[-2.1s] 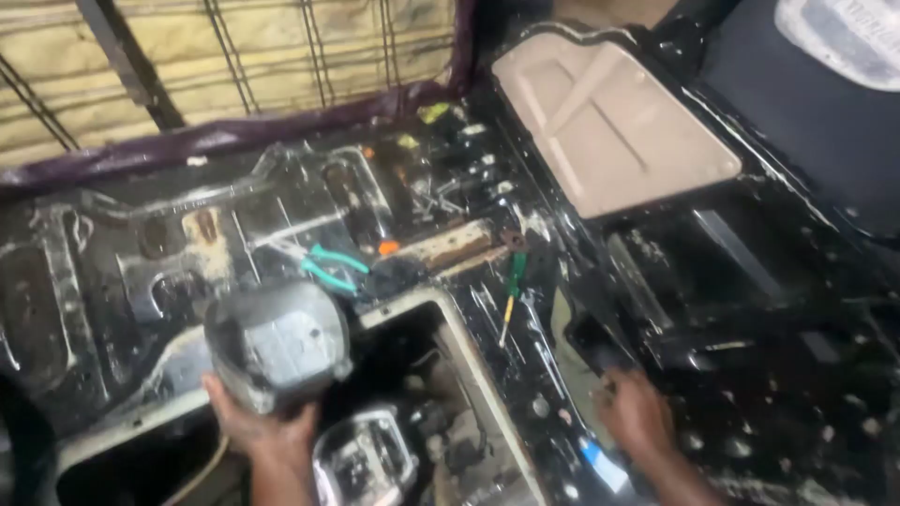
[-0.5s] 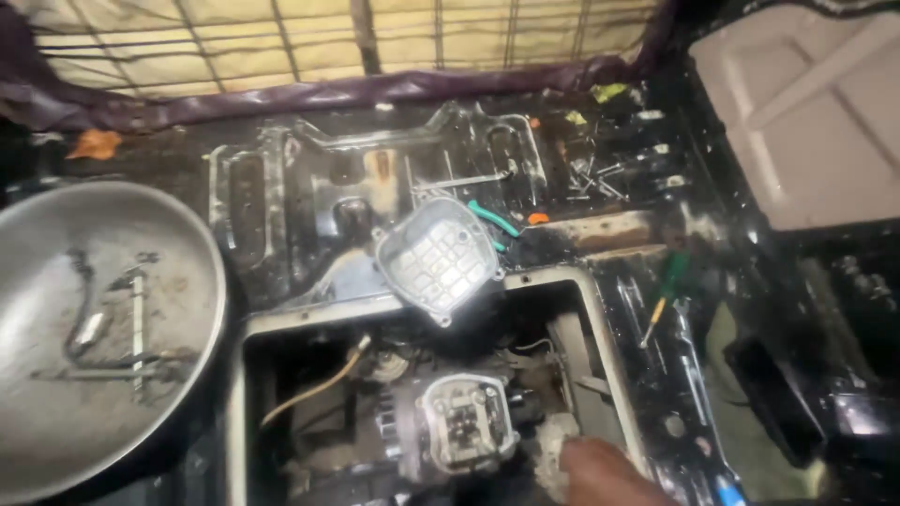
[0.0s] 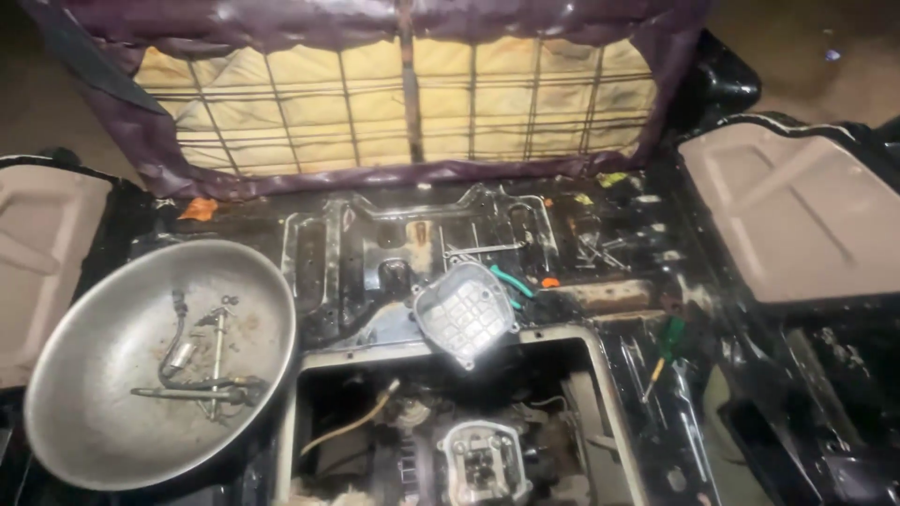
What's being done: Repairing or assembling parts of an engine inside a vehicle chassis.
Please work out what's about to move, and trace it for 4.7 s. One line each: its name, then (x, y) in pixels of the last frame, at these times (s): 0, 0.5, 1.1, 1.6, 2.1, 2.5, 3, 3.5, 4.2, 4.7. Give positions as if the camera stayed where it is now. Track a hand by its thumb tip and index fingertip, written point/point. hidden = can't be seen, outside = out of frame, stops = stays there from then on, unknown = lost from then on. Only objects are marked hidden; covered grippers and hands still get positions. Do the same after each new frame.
silver metal valve cover: (464, 312) (464, 312) (450, 315) (448, 306) (458, 315) (456, 298) (459, 286) (453, 298) (480, 303) (478, 302)
dirty beige cotton rag: (482, 447) (385, 411) (445, 251) (491, 283) (448, 292) (501, 284) (416, 311) (464, 317) (467, 320) (504, 253)

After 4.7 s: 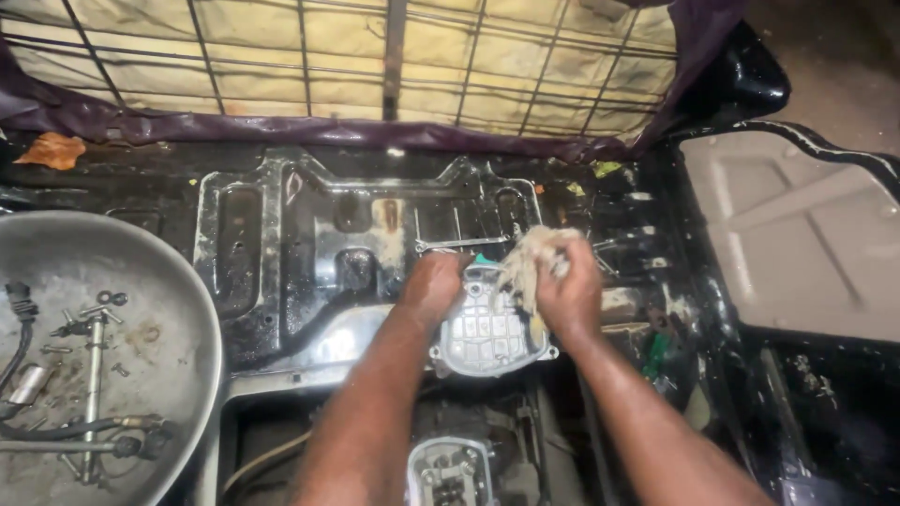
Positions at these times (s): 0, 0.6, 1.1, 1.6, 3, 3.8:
silver metal valve cover: (489, 323) (484, 309) (511, 312) (507, 318) (508, 304) (516, 329)
dirty beige cotton rag: (532, 270) (506, 314) (510, 334) (501, 360) (522, 302) (492, 402)
left hand: (473, 263)/(476, 267) (481, 291)/(460, 265) (478, 294)/(471, 279) (461, 310)/(454, 293) (489, 323)/(457, 310) (480, 339)/(461, 316)
right hand: (547, 265)/(554, 245) (500, 327)/(513, 292) (522, 322)/(503, 308) (500, 330)/(485, 329) (521, 337)/(514, 325) (487, 380)/(469, 355)

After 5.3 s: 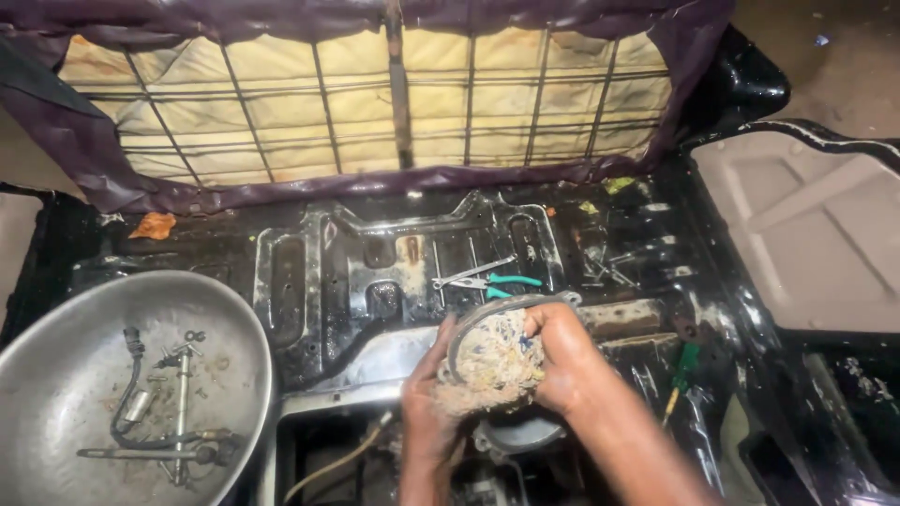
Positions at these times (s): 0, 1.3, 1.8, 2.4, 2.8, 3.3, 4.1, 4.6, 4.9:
silver metal valve cover: (509, 358) (453, 330) (473, 339) (473, 320) (474, 313) (474, 309) (466, 337) (459, 352) (455, 365)
dirty beige cotton rag: (492, 363) hidden (431, 480) (430, 332) (436, 354) (431, 358) (587, 294) (543, 292) (454, 278)
left hand: (480, 370)/(453, 321) (425, 327)/(396, 310) (485, 468)/(458, 427) (432, 293)/(420, 263) (443, 274)/(452, 272) (439, 276)/(448, 273) (439, 285)/(449, 281) (437, 323)/(403, 270) (412, 339)/(396, 328)

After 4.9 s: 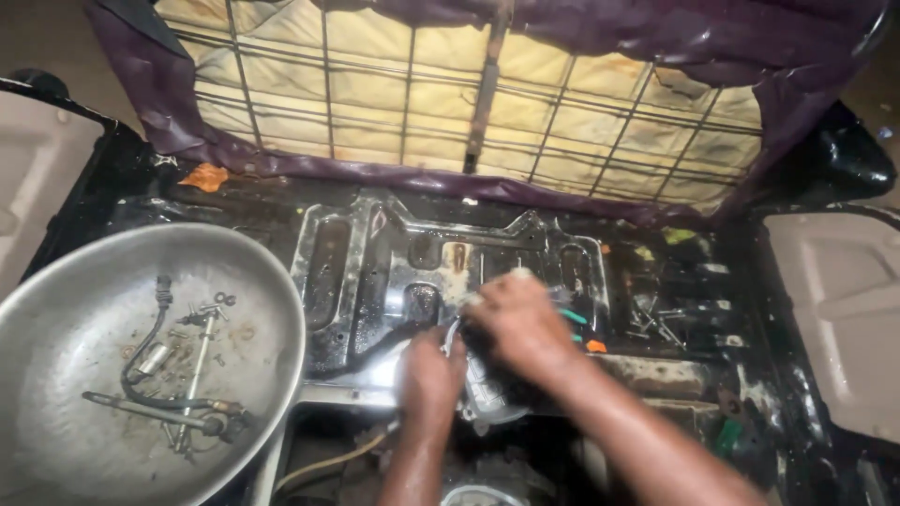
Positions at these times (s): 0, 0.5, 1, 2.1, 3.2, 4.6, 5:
silver metal valve cover: (492, 377) (499, 363) (504, 357) (515, 351) stops
dirty beige cotton rag: (503, 288) (550, 293) (616, 412) outside (755, 505) stops
left hand: (460, 342)/(442, 328) (457, 334)/(450, 323) (465, 335)/(449, 320) outside/(709, 486) unknown
right hand: (490, 337)/(474, 306) (530, 328)/(521, 308) (611, 381)/(620, 380) outside outside outside outside

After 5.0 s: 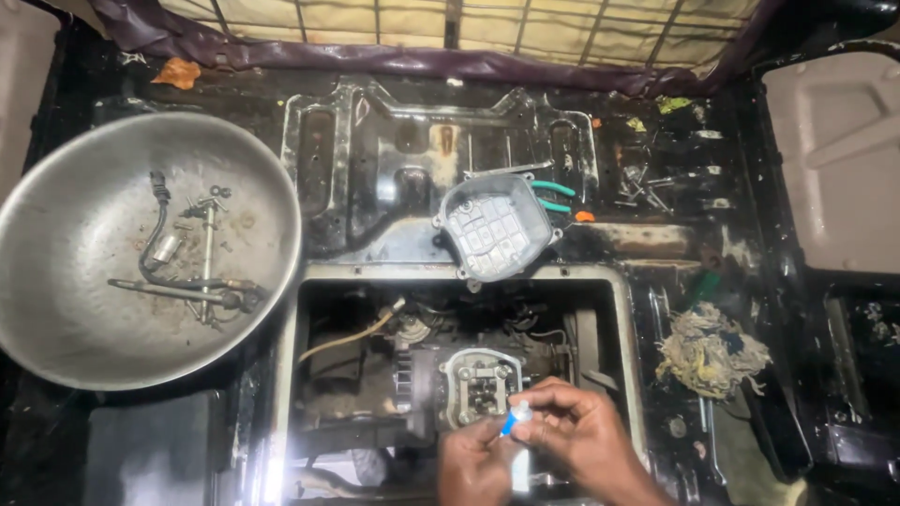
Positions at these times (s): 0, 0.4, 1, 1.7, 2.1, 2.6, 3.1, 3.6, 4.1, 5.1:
blue and white sealant tube: (513, 424) (516, 390) (421, 297) (441, 284) (436, 284) (431, 288) (437, 292) (433, 294) (422, 328) (443, 350)
left hand: (523, 431)/(530, 417) (527, 405)/(532, 390) (442, 305)/(436, 288) (461, 283)/(455, 269) (459, 283)/(454, 266) (455, 287)/(450, 272) (458, 293)/(450, 278) (456, 295)/(446, 281) (440, 327)/(433, 314) (456, 352)/(450, 343)
right hand: (518, 428)/(511, 403) (525, 395)/(521, 367) (546, 302)/(549, 245) (529, 324)/(526, 261) (507, 335)/(493, 275) (516, 321)/(496, 280) (583, 246)/(539, 194) (599, 245)/(541, 208) (590, 254)/(545, 228) (572, 284)/(538, 236)

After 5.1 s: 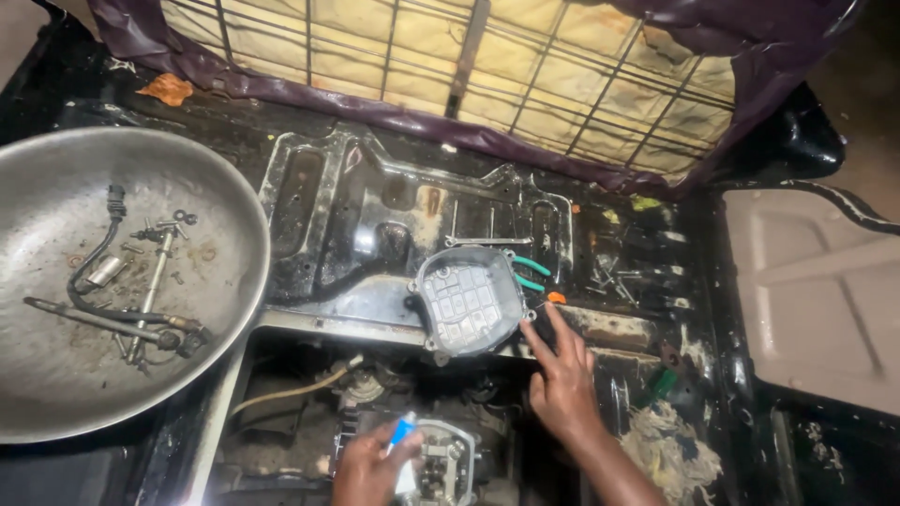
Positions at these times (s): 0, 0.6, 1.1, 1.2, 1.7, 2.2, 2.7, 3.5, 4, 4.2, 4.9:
blue and white sealant tube: (404, 434) (432, 423) (438, 441) (434, 436) (362, 312) (369, 304) (368, 302) (366, 305) (365, 320) (381, 366) (386, 386)
left hand: (417, 436)/(410, 424) (437, 435)/(434, 430) (446, 451)/(448, 455) (440, 447)/(444, 448) (369, 313)/(381, 321) (372, 300)/(382, 305) (373, 301)/(381, 302) (373, 306)/(379, 303) (372, 325)/(364, 317) (388, 367)/(385, 352) (391, 394)/(394, 388)
right hand: (544, 378)/(518, 326) (540, 389)/(508, 354) (497, 449)/(454, 425) (493, 449)/(452, 422) (452, 306)/(424, 257) (451, 319)/(410, 278) (454, 307)/(417, 283) (461, 342)/(419, 323) (464, 348)/(435, 336) (460, 364)/(423, 335) (453, 388)/(413, 368)

